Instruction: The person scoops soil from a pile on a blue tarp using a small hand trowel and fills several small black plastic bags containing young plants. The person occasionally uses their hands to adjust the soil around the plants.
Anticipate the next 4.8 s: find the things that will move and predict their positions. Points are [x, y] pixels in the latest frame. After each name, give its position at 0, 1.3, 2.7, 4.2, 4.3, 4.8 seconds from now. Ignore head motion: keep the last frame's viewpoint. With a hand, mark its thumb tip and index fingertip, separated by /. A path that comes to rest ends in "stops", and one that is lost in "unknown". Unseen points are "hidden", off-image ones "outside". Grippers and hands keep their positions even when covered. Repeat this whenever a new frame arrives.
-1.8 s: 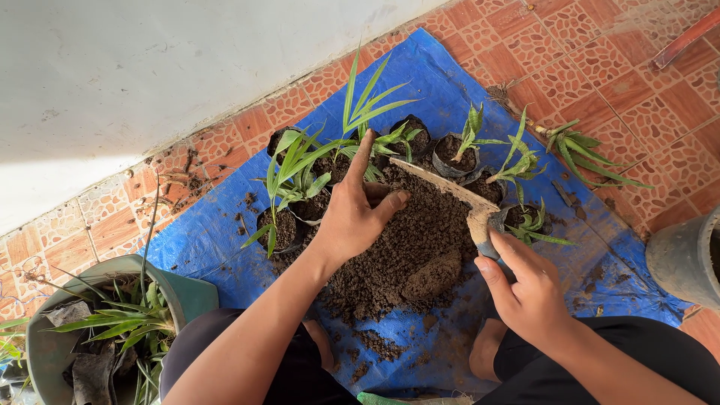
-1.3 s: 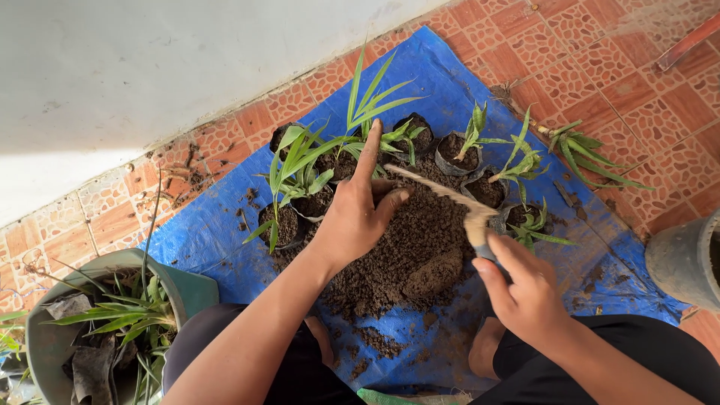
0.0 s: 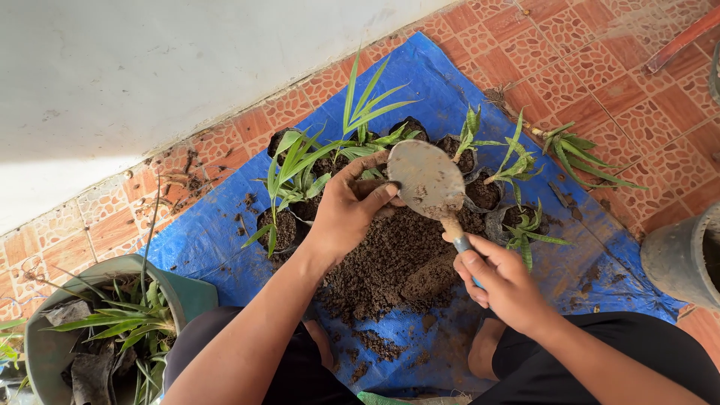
small hand trowel with blue handle: [434, 194] [446, 176] hidden [448, 198] [445, 204] [443, 213]
left hand: [393, 191]/[389, 158] [387, 189]/[391, 165] [358, 170]/[350, 155] [388, 188]/[395, 174] [388, 197]/[396, 174] [344, 185]/[388, 189]
right hand: [466, 255]/[444, 241] [470, 230]/[473, 214] [390, 243]/[399, 258] [450, 269]/[459, 238] [450, 280]/[459, 243] [451, 286]/[440, 265]

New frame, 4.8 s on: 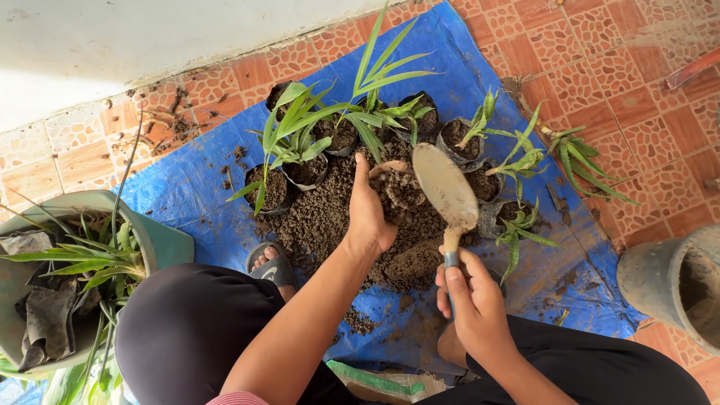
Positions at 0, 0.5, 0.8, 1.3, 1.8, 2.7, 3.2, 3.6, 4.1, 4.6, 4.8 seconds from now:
small hand trowel with blue handle: [451, 200] [430, 203] [428, 203] [424, 212] [444, 213] [420, 207] [430, 204] [416, 209] [464, 196] [430, 205] [452, 203]
left hand: [353, 155]/[399, 166] [356, 153]/[394, 155] [353, 151]/[403, 157] [351, 144]/[413, 153] [346, 143]/[404, 155] [342, 146]/[406, 149] [335, 142]/[407, 146] [335, 148]/[405, 148] [338, 142]/[408, 146] [351, 150]/[421, 157] [353, 145]/[424, 153]
right hand: [449, 273]/[439, 250] [433, 276]/[426, 250] [432, 280]/[430, 251] [434, 285]/[432, 262] [444, 286]/[439, 260] [437, 284]/[431, 253] [439, 288]/[434, 268] [436, 284]/[430, 254] [456, 275]/[453, 233] [449, 280]/[446, 249] [455, 279]/[446, 276]

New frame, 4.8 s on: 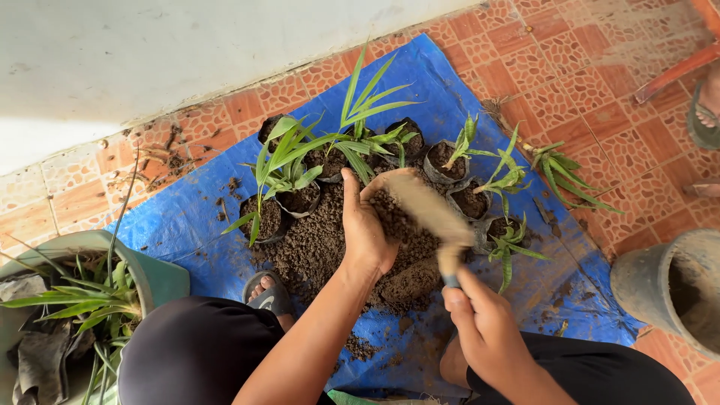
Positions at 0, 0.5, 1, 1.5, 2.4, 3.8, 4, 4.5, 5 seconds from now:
small hand trowel with blue handle: [440, 220] [448, 209] [449, 210] [412, 231] [429, 252] [440, 205] [421, 216] [444, 216] [429, 219]
left hand: [341, 172]/[409, 175] [349, 167]/[405, 176] [358, 165]/[416, 170] [363, 169]/[400, 168] [433, 229]/[407, 184] [400, 222]/[398, 177] [396, 221]/[401, 179] [395, 208]/[395, 168] [340, 163]/[391, 161]
right hand: [450, 295]/[440, 293] [456, 286]/[448, 251] [454, 277]/[440, 248] [426, 286]/[408, 273] [434, 285]/[417, 275] [444, 277]/[446, 242] [434, 282]/[436, 256] [442, 283]/[440, 250] [426, 289]/[429, 252]

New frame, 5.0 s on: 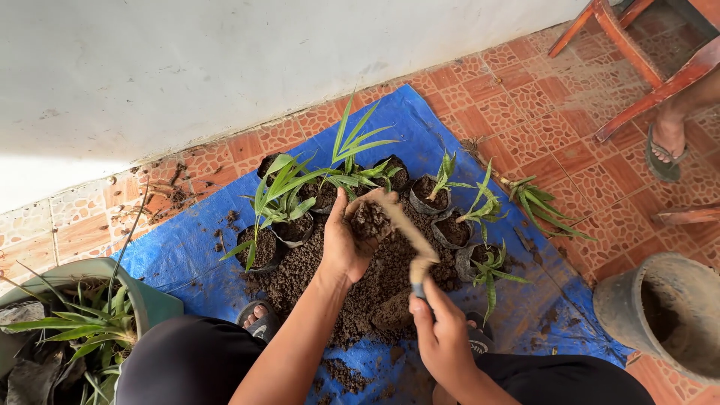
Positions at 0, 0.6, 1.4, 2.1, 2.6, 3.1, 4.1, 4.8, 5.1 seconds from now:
small hand trowel with blue handle: [415, 240] [423, 243] [398, 247] [396, 247] [419, 249] [420, 242] [419, 239] [396, 247] [440, 240]
left hand: [335, 189]/[380, 188] [332, 189]/[382, 191] [332, 191]/[384, 195] [331, 192]/[384, 195] [327, 198]/[378, 200] [327, 194]/[387, 196] [364, 199]/[376, 192] [332, 195]/[381, 198] [331, 192]/[380, 195]
right hand: [414, 305]/[416, 270] [418, 311]/[422, 277] [409, 306]/[397, 290] [408, 307]/[401, 289] [419, 307]/[416, 285] [421, 309]/[418, 279] [418, 304]/[411, 275] [405, 305]/[410, 283] [429, 300]/[421, 274]

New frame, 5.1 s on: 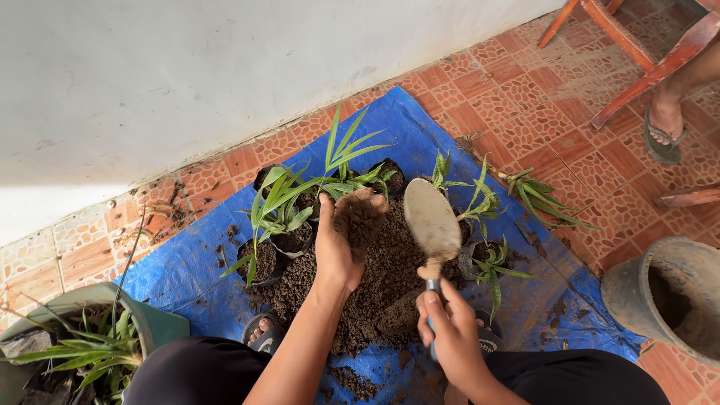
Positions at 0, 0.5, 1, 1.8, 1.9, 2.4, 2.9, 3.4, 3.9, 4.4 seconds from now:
small hand trowel with blue handle: [434, 234] [401, 259] [404, 262] [408, 238] [411, 237] [392, 244] [405, 237] [383, 247] [408, 234] [387, 247]
left hand: [320, 195]/[369, 194] [401, 212]/[403, 194] [410, 245]/[393, 198] [342, 195]/[348, 204] [327, 194]/[344, 208] [327, 197]/[368, 199] [314, 202]/[357, 205] [308, 202]/[362, 206] [308, 203]/[359, 198] [311, 202]/[368, 201]
right hand: [428, 296]/[418, 270] [416, 292]/[394, 287] [422, 296]/[397, 291] [418, 299]/[415, 278] [419, 299]/[420, 272] [406, 303]/[398, 284] [410, 306]/[402, 281] [401, 308]/[398, 278] [413, 302]/[405, 278] [406, 308]/[405, 280]

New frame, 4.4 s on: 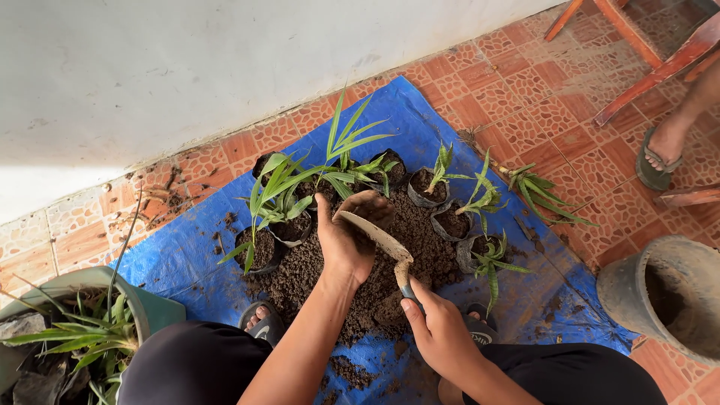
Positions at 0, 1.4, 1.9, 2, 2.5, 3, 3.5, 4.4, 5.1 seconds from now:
small hand trowel with blue handle: [387, 244] [420, 222] [448, 217] [448, 216] [426, 235] [406, 241] [407, 240] [422, 191] [406, 190]
left hand: [312, 196]/[370, 197] [310, 193]/[364, 194] [340, 240]/[349, 256] [347, 261]/[353, 261] [378, 256]/[370, 250] [388, 252]/[388, 239] [390, 250]/[390, 245] [372, 197]/[376, 187] [371, 202]/[379, 190]
right hand: [405, 305]/[404, 278] [423, 286]/[415, 259] [450, 265]/[435, 247] [449, 267]/[434, 247] [428, 281]/[414, 269] [411, 288]/[395, 275] [410, 286]/[394, 272] [420, 265]/[418, 224] [404, 256]/[396, 242]

